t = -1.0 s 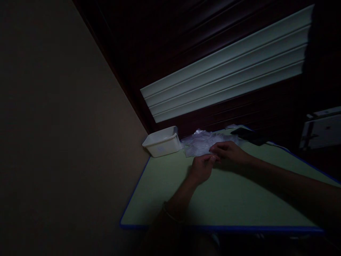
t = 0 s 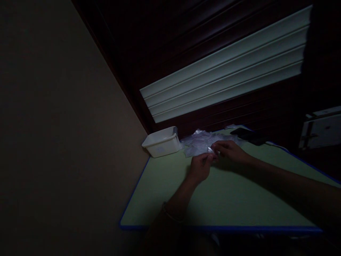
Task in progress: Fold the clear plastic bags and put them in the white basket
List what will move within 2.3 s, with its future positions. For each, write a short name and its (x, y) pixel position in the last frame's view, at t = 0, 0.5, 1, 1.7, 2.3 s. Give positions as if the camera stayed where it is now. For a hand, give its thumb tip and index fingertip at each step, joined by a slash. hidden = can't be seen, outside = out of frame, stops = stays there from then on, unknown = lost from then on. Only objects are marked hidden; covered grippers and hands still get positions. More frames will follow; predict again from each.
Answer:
left hand: (214, 155)/(219, 157) (214, 156)/(219, 158) (216, 156)/(221, 157) (215, 154)/(213, 153) (214, 154)/(215, 155)

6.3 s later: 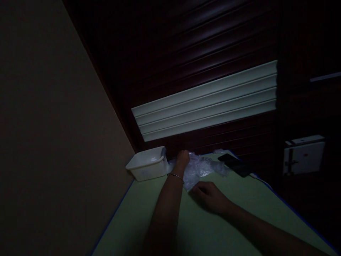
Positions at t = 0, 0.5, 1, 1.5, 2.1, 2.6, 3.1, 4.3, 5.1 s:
clear plastic bag: hidden (189, 155) (187, 141) (202, 176) (191, 179) (193, 177) (193, 178) (189, 185) (194, 201)
left hand: (190, 156)/(188, 156) (185, 153)/(186, 154) (183, 135)/(184, 137) (201, 179)/(202, 178) (188, 176)/(184, 171) (186, 175)/(186, 175) (180, 172)/(182, 178) unknown
right hand: (194, 188)/(194, 197) (193, 189)/(194, 198) (193, 185)/(196, 195) (203, 167)/(198, 172) (198, 178)/(198, 181) (204, 170)/(203, 173) (207, 169)/(206, 171) (205, 182)/(209, 189) (209, 201)/(211, 200)

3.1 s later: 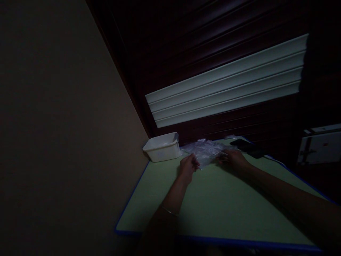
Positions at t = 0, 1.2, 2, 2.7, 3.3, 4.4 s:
clear plastic bag: (207, 159) (203, 165) (208, 178) (214, 194) (218, 190) (210, 175)
right hand: (221, 151)/(219, 153) (219, 162)/(222, 168) (223, 177)/(224, 177) (216, 176)/(214, 174) (214, 177)/(212, 175) (217, 165)/(215, 161)

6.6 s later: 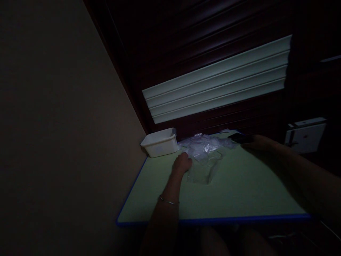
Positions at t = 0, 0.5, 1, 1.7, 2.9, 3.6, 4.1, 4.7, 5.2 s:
black smartphone: hidden (243, 133) (236, 130) (233, 130) (224, 135) (219, 137) (221, 136) (235, 131) (243, 138)
left hand: (189, 160)/(188, 157) (189, 160)/(188, 157) (189, 160)/(188, 157) (188, 159)/(188, 157) (203, 143)/(194, 137) (203, 137)/(203, 133) (184, 150)/(183, 157) (185, 153)/(184, 160) (185, 153)/(184, 161)

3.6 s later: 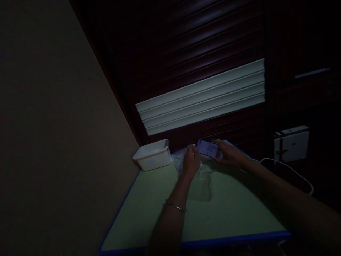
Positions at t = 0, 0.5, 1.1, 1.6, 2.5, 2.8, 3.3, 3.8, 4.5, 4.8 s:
black smartphone: (209, 149) (211, 148) (225, 143) (234, 148) (235, 150) (235, 151) (234, 151) (238, 154) stops
left hand: (195, 149)/(194, 145) (177, 163)/(176, 170) (178, 165)/(177, 173) (178, 166)/(177, 174) (178, 166)/(177, 174) (178, 166)/(177, 175) (178, 168)/(177, 176) (179, 168)/(178, 177) (184, 169)/(181, 180) (182, 174)/(182, 179)
right hand: (216, 159)/(211, 141) (218, 157)/(213, 140) (227, 151)/(233, 140) (233, 154)/(244, 147) unknown

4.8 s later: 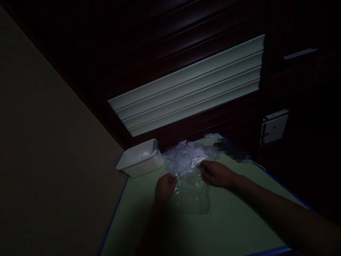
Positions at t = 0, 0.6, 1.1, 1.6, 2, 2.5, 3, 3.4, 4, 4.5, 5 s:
clear plastic bag: (191, 192) (194, 191) (197, 200) (203, 205) (205, 205) (202, 204) (203, 204) (204, 206) stops
left hand: (175, 177)/(175, 182) (174, 176)/(176, 183) (183, 178)/(178, 175) (191, 183)/(187, 180) (196, 188)/(189, 176) (189, 177)/(189, 177) (187, 174)/(187, 175) (184, 173)/(185, 175) (187, 177)/(189, 174) (189, 178)/(190, 177) (186, 185)/(194, 181)
right hand: (205, 174)/(200, 169) (204, 167)/(203, 165) (203, 172)/(202, 168) (203, 175)/(201, 169) (201, 181)/(196, 169) (201, 184)/(196, 178) (201, 187)/(194, 182) (201, 187)/(194, 181) (201, 186)/(194, 180) (201, 188)/(192, 180) (202, 180)/(199, 179)

